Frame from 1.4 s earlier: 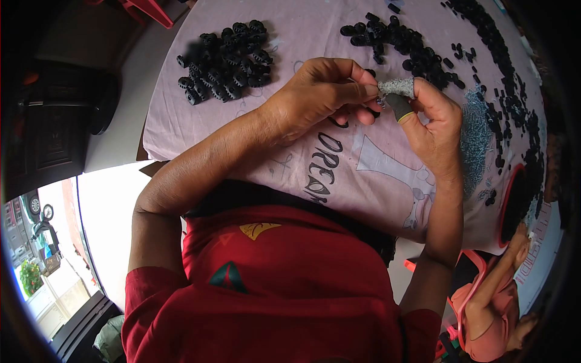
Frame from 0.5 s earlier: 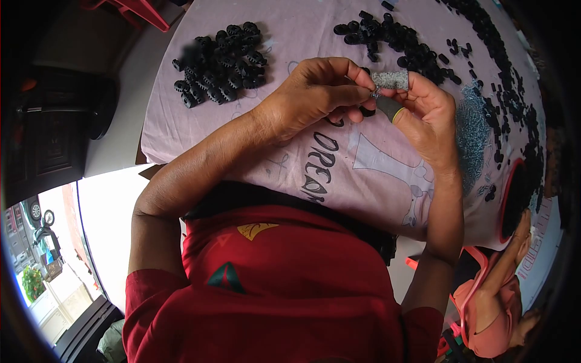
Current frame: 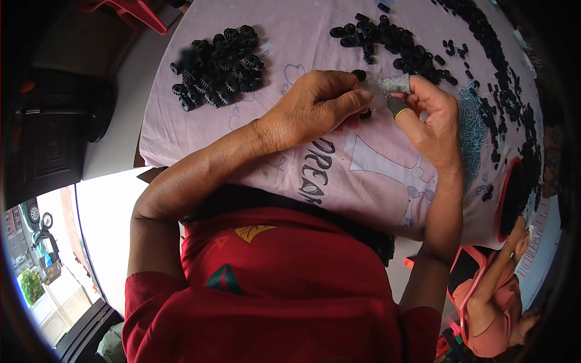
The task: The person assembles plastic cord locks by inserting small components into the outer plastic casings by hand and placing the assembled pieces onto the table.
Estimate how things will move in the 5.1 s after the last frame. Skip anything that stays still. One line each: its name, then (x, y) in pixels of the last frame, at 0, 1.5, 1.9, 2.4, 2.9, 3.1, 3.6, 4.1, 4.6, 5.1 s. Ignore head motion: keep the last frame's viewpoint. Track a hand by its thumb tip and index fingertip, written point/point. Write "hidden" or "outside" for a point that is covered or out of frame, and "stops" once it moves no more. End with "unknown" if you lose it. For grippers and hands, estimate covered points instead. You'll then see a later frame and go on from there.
black oval cord lock casing: (365, 113) (365, 113) (362, 112) (368, 94) (370, 94) (367, 93) (361, 84) (365, 92) (366, 91) (348, 61)
left hand: (374, 96)/(362, 115) (341, 99)/(345, 86) (358, 120)/(364, 104) (356, 99)/(357, 90) (360, 103)/(369, 90) (358, 99)/(366, 91) (357, 78)/(358, 80) (356, 87)/(361, 82) (357, 90)/(362, 87) (338, 58)/(347, 62)
right hand: (401, 109)/(408, 108) (399, 108)/(404, 104) (391, 115)/(401, 111) (389, 110)/(396, 106) (386, 107)/(393, 101) (381, 108)/(387, 101) (382, 102)/(382, 92) (382, 102)/(387, 94) (383, 102)/(386, 95) (383, 104)/(380, 92)

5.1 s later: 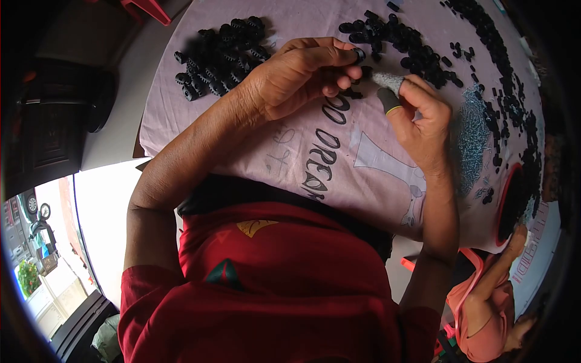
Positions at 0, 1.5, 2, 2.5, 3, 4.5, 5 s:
black oval cord lock casing: (359, 55) (369, 82) (370, 82) (370, 84) (369, 84) (366, 95) (366, 96)
left hand: (348, 52)/(357, 58) (367, 86)/(370, 83) (367, 89)/(370, 83) (368, 91)/(367, 86) (369, 90)/(370, 86) (363, 101)/(364, 97) (361, 102)/(364, 94)
right hand: (390, 101)/(388, 90) (383, 97)/(385, 86) (397, 88)/(387, 81) (392, 93)/(384, 78) (395, 95)/(386, 80) (385, 106)/(380, 98) (382, 106)/(378, 100)

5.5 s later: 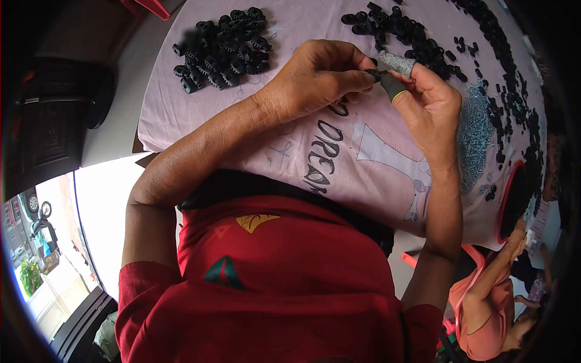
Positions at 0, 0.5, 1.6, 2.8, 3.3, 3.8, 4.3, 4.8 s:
black oval cord lock casing: (373, 75) (375, 71) (379, 77) (371, 63) hidden hidden hidden hidden
left hand: (374, 83)/(372, 78) (374, 76)/(372, 73) (377, 77)/(377, 83) (372, 62)/(369, 74) (344, 67)/(338, 57) (264, 34)/(258, 25) (344, 101)/(356, 72) (355, 115)/(362, 86)
right hand: (394, 88)/(392, 76) (381, 95)/(391, 74) (370, 92)/(388, 73) (392, 93)/(396, 82) (373, 92)/(385, 78) (417, 83)/(418, 76) (433, 92)/(440, 94) (435, 109)/(443, 108)

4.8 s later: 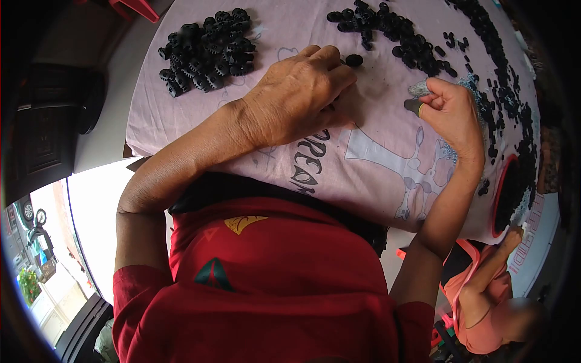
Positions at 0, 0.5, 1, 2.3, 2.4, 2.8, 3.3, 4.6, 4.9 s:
black oval cord lock casing: (354, 61) (354, 61) (354, 61) (354, 61) (354, 61) (354, 61) (354, 61) (363, 74) (364, 75)
left hand: (341, 113)/(348, 84) (352, 90)/(357, 80) (352, 89)/(356, 79) (362, 95)/(349, 98) (361, 92)/(349, 95) (359, 90)/(349, 91) (356, 83)/(349, 81) (356, 76)/(359, 71) (358, 75)/(362, 70)
right hand: (424, 105)/(432, 104) (404, 100)/(408, 96) (393, 102)/(392, 93) (387, 105)/(389, 89) (400, 103)/(405, 91) (406, 98)/(415, 94) (381, 93)/(384, 85) (383, 88)/(384, 75) (384, 88)/(390, 84)

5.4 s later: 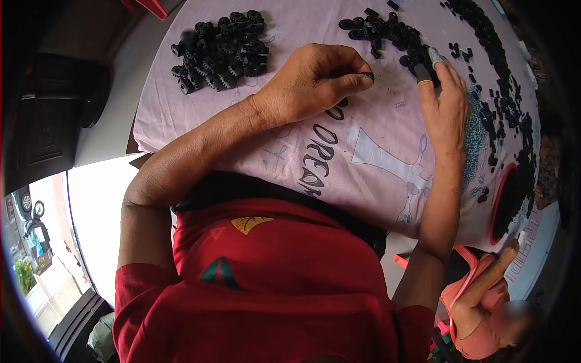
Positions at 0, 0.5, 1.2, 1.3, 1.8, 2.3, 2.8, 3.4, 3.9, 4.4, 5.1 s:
left hand: (369, 86)/(364, 82) (366, 88)/(364, 84) (358, 83)/(357, 71) (358, 81)/(358, 69) (358, 88)/(358, 75) (357, 85)/(360, 78) (357, 82)/(361, 75) (354, 81)/(361, 74) (357, 81)/(360, 74) (360, 81)/(364, 71) (360, 90)/(363, 82)
right hand: (425, 75)/(431, 60) (406, 82)/(403, 58) (401, 77)/(395, 57) (407, 75)/(402, 54) (401, 84)/(399, 69) (382, 80)/(384, 68) (381, 86)/(380, 72) (386, 86)/(386, 69) (378, 83)/(375, 69) (382, 86)/(379, 71) (383, 94)/(376, 79)

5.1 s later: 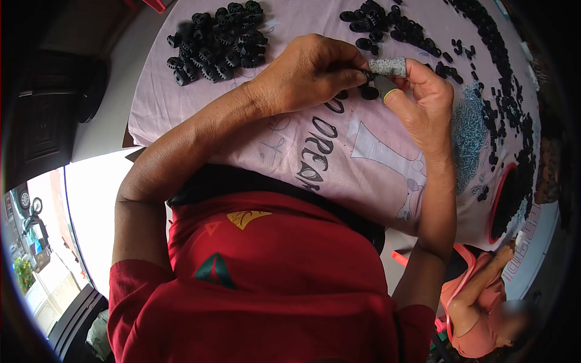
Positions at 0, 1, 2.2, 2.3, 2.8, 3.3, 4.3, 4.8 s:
black oval cord lock casing: (368, 74) (363, 78) (369, 63) (370, 63) (372, 67) (369, 69) (353, 50) hidden
left hand: (361, 82)/(364, 74) (355, 84)/(358, 79) (364, 67)/(365, 64) (366, 68)/(366, 65) (366, 66)/(365, 67) (361, 68)/(361, 68) (342, 56)/(335, 54) (287, 46)/(281, 38)
right hand: (385, 87)/(378, 72) (376, 85)/(379, 83) (380, 87)/(388, 64) (375, 88)/(384, 61) (374, 86)/(384, 61) (382, 84)/(380, 68) (395, 92)/(406, 87) (401, 89)/(402, 74)

